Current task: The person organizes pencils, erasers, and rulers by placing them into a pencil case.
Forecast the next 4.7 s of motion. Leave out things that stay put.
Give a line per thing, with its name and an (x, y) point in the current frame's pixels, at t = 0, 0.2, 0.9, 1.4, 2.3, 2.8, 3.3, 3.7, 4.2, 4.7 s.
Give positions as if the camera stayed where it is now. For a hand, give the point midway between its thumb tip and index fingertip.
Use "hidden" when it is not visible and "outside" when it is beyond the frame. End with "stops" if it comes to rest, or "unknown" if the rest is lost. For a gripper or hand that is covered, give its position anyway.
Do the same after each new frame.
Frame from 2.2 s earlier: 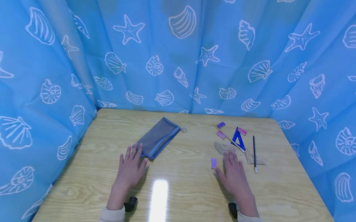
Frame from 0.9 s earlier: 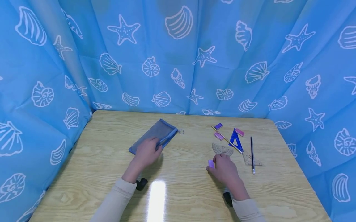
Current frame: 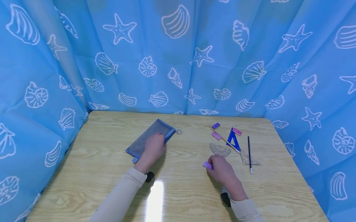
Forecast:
blue mesh pencil case: (150, 140) (150, 140) (153, 142) (157, 143) (164, 146) (165, 145) (165, 145) stops
light purple eraser: (207, 165) (207, 166) (204, 164) (203, 161) (201, 160) (200, 160) (200, 160) (196, 157) (194, 157) (190, 148)
right hand: (210, 165) (209, 165) (205, 163) (204, 160) (202, 159) (202, 159) (201, 159) (198, 157) (195, 157) (191, 149)

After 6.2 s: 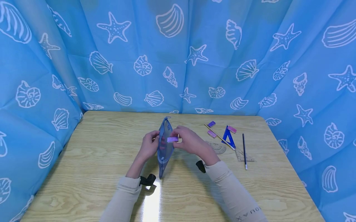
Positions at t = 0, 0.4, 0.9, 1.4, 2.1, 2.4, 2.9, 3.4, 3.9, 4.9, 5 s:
clear protractor: (217, 148) (217, 148) (217, 148) (217, 148) (217, 148) (217, 148) (217, 148) (217, 148) (213, 141) stops
right hand: (175, 141) (176, 140) (177, 136) (186, 140) (197, 145) (201, 147) (208, 148) (214, 147) stops

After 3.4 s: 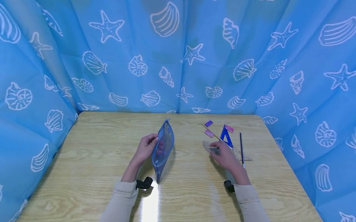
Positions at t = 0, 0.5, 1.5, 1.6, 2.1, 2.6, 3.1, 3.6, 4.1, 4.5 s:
clear protractor: (211, 147) (209, 145) (208, 147) (208, 146) (209, 146) (208, 148) (208, 150) (205, 156) (198, 154) (190, 151)
right hand: (212, 148) (214, 145) (214, 148) (213, 147) (212, 146) (211, 148) (211, 148) (208, 148) (202, 146) (197, 144)

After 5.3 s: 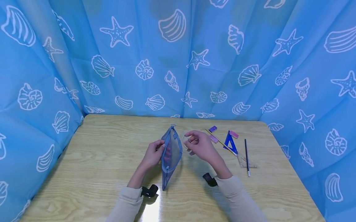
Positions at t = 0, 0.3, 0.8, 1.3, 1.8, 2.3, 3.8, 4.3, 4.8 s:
blue mesh pencil case: (171, 155) (171, 155) (171, 156) (171, 156) (171, 156) (170, 155) (165, 154) stops
clear protractor: (187, 143) (182, 144) (179, 145) (177, 145) (175, 146) (174, 148) hidden hidden hidden
left hand: (171, 144) (171, 144) (171, 144) (171, 143) (171, 143) (169, 142) (164, 142) stops
right hand: (187, 139) (184, 138) (183, 138) (181, 138) (178, 138) (178, 136) (212, 142) (222, 145) (222, 143)

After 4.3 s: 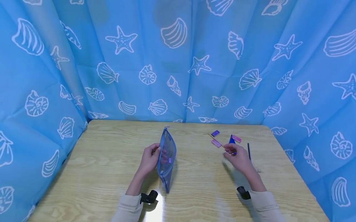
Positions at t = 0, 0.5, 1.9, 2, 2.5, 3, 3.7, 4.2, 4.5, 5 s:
blue mesh pencil case: (166, 158) (166, 158) (173, 160) stops
pink eraser: (216, 143) (216, 143) (215, 143) (215, 143) (214, 144) (213, 145) (213, 146) (212, 145) (209, 142) (206, 143)
right hand: (224, 148) (225, 146) (217, 144) (216, 144) (216, 145) (215, 145) (214, 148) (213, 145) (212, 143) (207, 143)

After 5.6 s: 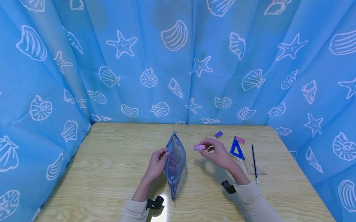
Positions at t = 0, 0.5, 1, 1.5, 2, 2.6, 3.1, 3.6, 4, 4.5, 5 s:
blue mesh pencil case: (176, 163) (176, 163) (176, 163) (176, 163) (175, 163) (176, 163) (176, 163) (176, 163) (178, 163) (186, 168) (186, 172)
pink eraser: (199, 147) (189, 147) (183, 148) (181, 147) (178, 159) (179, 159) (179, 159) (180, 160) (181, 160) hidden hidden
left hand: (174, 151) (175, 149) (175, 150) (175, 149) (174, 149) (174, 150) (175, 151) (175, 152) (177, 152) (185, 156) (186, 159)
right hand: (201, 147) (191, 147) (185, 147) (183, 148) (183, 147) (194, 148) (207, 152) (216, 149) (222, 147) stops

